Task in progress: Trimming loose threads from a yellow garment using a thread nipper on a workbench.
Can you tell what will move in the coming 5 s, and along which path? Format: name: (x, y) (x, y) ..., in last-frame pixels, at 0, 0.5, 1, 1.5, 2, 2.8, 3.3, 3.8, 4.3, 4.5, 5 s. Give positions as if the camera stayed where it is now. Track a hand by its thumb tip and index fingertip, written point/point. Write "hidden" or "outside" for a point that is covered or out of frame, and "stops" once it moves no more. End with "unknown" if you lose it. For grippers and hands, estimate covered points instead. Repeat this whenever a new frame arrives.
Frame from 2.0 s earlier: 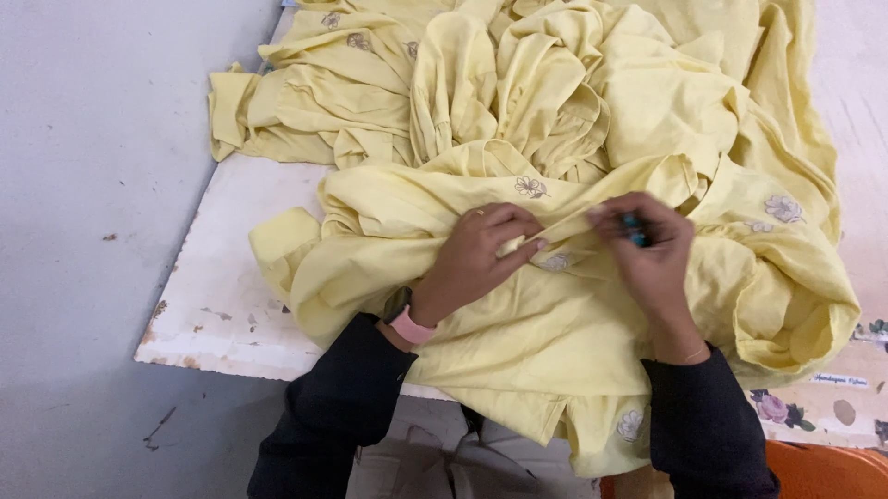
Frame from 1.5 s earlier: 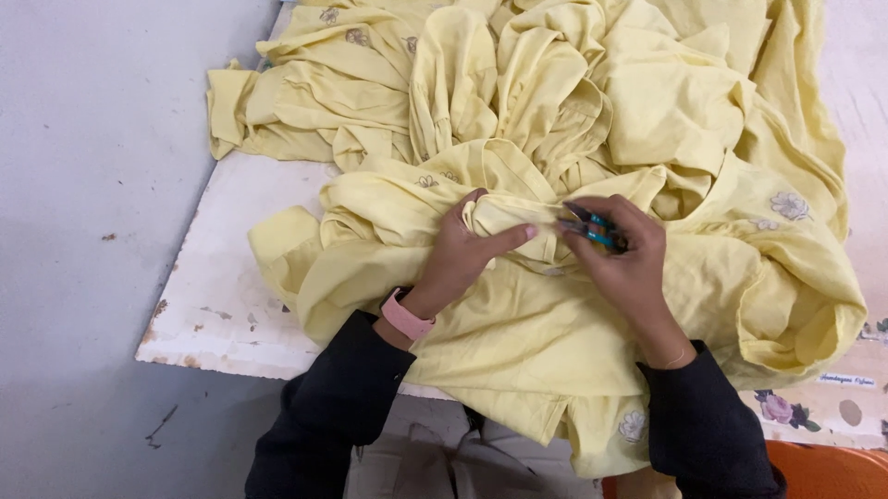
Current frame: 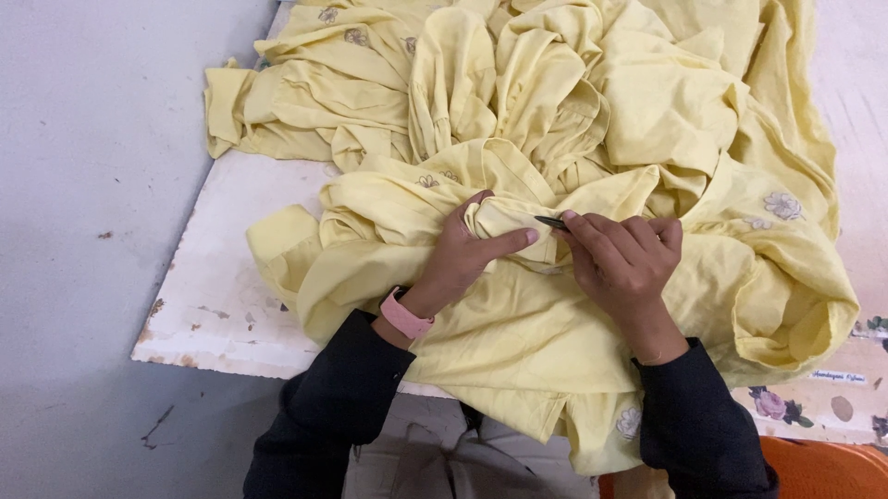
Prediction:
teal and black thread nipper: (555, 223) (669, 209) (659, 209) (576, 230) (594, 236) (629, 211) (577, 225) (581, 224) (575, 227) (568, 227) (558, 226)
left hand: (546, 239)/(511, 217) (513, 231)/(515, 216) (536, 231)/(538, 215) (537, 234)/(541, 218) (544, 240)/(548, 217) (516, 207)/(512, 203) (502, 192)/(498, 209) (497, 209)/(505, 205) (504, 206)/(508, 192) (512, 211)/(510, 192) (505, 229)/(503, 219)
right hand: (567, 221)/(565, 213) (642, 191)/(646, 198) (636, 179)/(645, 184) (570, 229)/(577, 214) (578, 228)/(579, 219) (614, 209)/(626, 196) (569, 226)/(579, 208) (576, 223)/(581, 213) (571, 225)/(577, 216) stops

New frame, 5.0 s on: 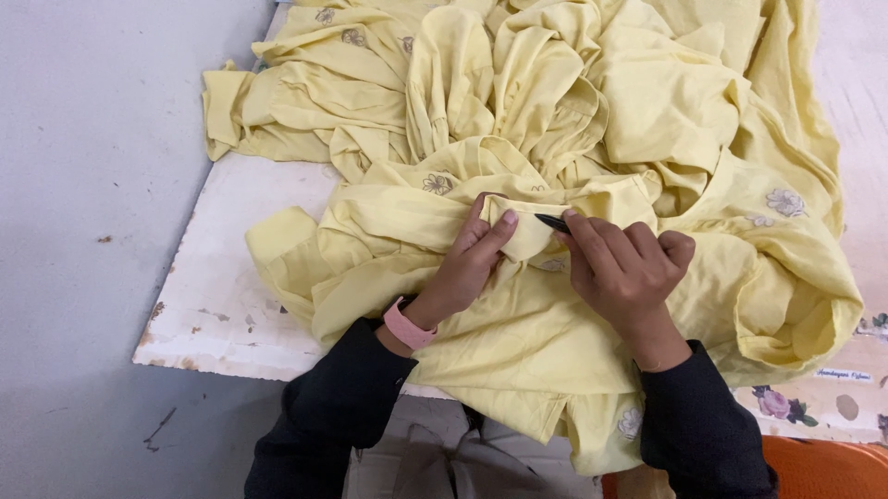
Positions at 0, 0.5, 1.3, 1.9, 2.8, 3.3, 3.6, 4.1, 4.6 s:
teal and black thread nipper: (555, 223) (602, 228) (604, 236) (568, 230) (569, 232) (569, 229) (556, 232) (555, 233) (573, 233)
left hand: (503, 227)/(501, 217) (517, 208)/(506, 214) (510, 210)/(508, 216) (506, 214)/(501, 217) (496, 208)/(497, 217) (491, 207)/(497, 217) (524, 200)/(532, 217) (537, 205)/(549, 217) (532, 223)/(537, 223)
right hand: (566, 228)/(568, 213) (590, 225)/(585, 214) (570, 223)/(582, 229) (560, 230)/(571, 212) (562, 234)/(572, 214) (568, 232)/(576, 219) (562, 239)/(571, 219) (567, 238)/(571, 225) (563, 232)/(575, 216)

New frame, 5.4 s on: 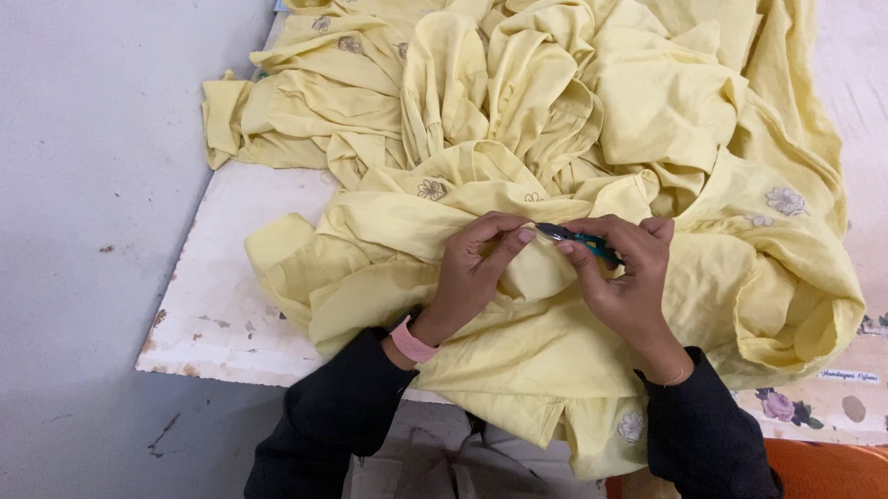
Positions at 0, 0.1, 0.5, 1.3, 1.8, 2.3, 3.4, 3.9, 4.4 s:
yellow embroidered shirt: (552, 298) (553, 298) (555, 303) (554, 307) (547, 306) (539, 298) (543, 299) (553, 300) (560, 336)
teal and black thread nipper: (577, 240) (579, 240) (635, 237) (757, 191) (690, 198) (560, 231) (557, 235) (707, 194) (535, 301)
left hand: (531, 230)/(535, 226) (531, 230)/(535, 226) (549, 279)/(550, 251) (412, 218)/(408, 242) (557, 239)/(551, 200) (530, 231)/(529, 188) (525, 233)/(528, 185) (471, 272)/(472, 264) (488, 314)/(494, 321)
right hand: (555, 236)/(563, 224) (555, 236)/(564, 225) (596, 217)/(613, 222) (731, 169)/(728, 188) (662, 192)/(702, 168) (575, 230)/(571, 216) (579, 229)/(570, 224) (680, 176)/(695, 180) (530, 299)/(496, 289)

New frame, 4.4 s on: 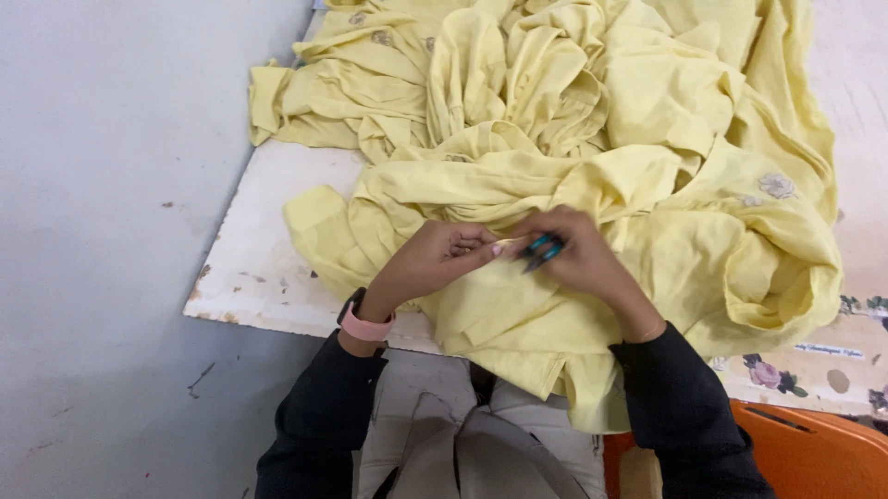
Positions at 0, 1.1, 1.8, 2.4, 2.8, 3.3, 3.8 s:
yellow embroidered shirt: (562, 277) (446, 204) (490, 264) (503, 241) stops
teal and black thread nipper: (541, 251) (666, 207) (654, 201) (569, 160) (546, 175) (543, 176) (533, 180)
left hand: (500, 251)/(505, 262) (305, 58)/(313, 57) (562, 193)/(563, 132) (543, 179)/(509, 170) (531, 176)/(498, 165) (541, 181)/(507, 170) (536, 189)/(507, 178)
right hand: (537, 250)/(507, 238) (596, 177)/(606, 178) (601, 173)/(613, 172) (544, 171)/(563, 142) (561, 174)/(561, 170) (555, 175)/(556, 173) (545, 181)/(547, 175)

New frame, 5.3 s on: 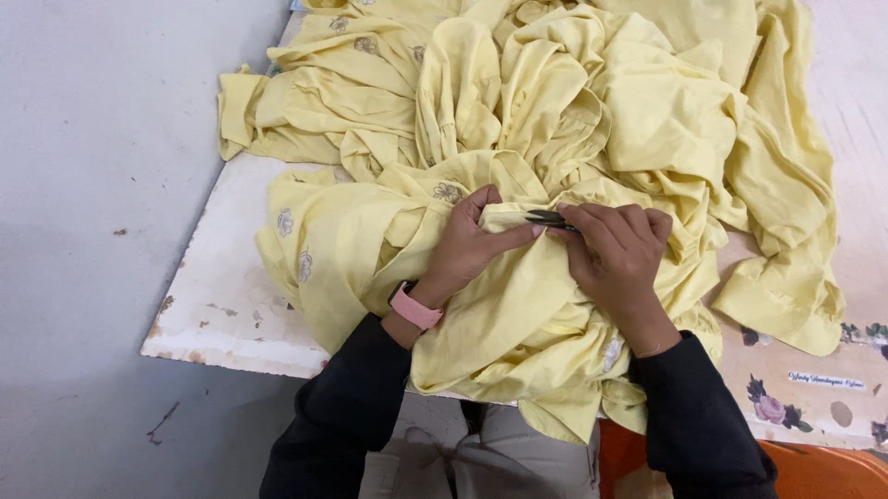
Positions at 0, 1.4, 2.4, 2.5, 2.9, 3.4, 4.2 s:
teal and black thread nipper: (549, 219) (554, 225) (551, 224) (551, 224) (560, 227) (661, 219) (555, 191)
left hand: (552, 228)/(510, 218) (542, 235)/(498, 222) (547, 236)/(502, 226) (545, 236)/(502, 227) (544, 238)/(502, 229) (485, 227)/(461, 241) (517, 208)/(523, 169)
right hand: (554, 220)/(560, 204) (556, 227)/(563, 210) (565, 226)/(568, 217) (567, 226)/(567, 217) (561, 231)/(569, 215) (628, 196)/(639, 196) (565, 195)/(571, 181)

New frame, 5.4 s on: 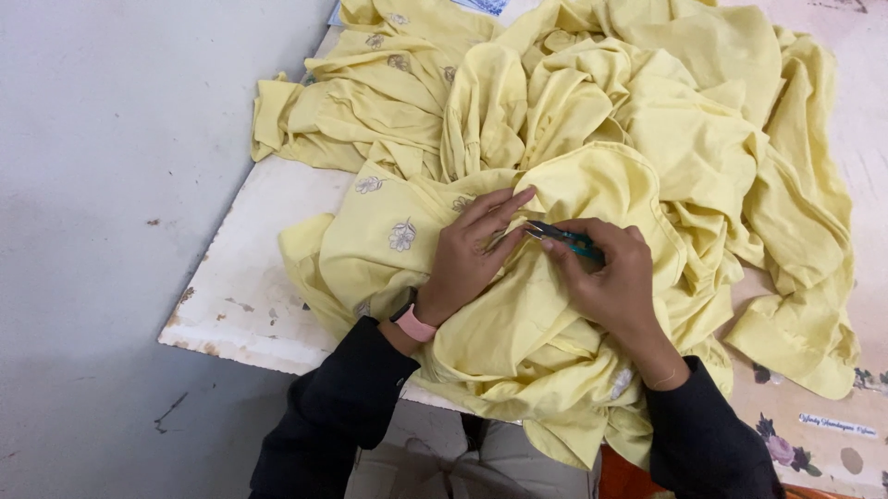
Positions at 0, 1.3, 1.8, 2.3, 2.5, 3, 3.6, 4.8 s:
yellow embroidered shirt: (506, 302) (502, 293) (501, 293) (498, 294) (497, 293) (505, 292) (517, 317) (510, 309)
teal and black thread nipper: (566, 240) (603, 219) (608, 220) (613, 217) (605, 220) (749, 226) (852, 446) (571, 352)
left hand: (522, 226)/(530, 192) (459, 168)/(458, 134) (520, 241)/(509, 193) (411, 207)/(401, 194) (274, 248)/(267, 251) outside/(218, 468) (507, 444)/(519, 434) (546, 329)/(539, 325)
right hand: (545, 243)/(556, 226) (571, 220)/(592, 211) (590, 214)/(597, 208) (596, 211)/(602, 212) (576, 220)/(601, 188) (699, 217)/(729, 216) (812, 421)/(836, 400) (556, 360)/(570, 348)

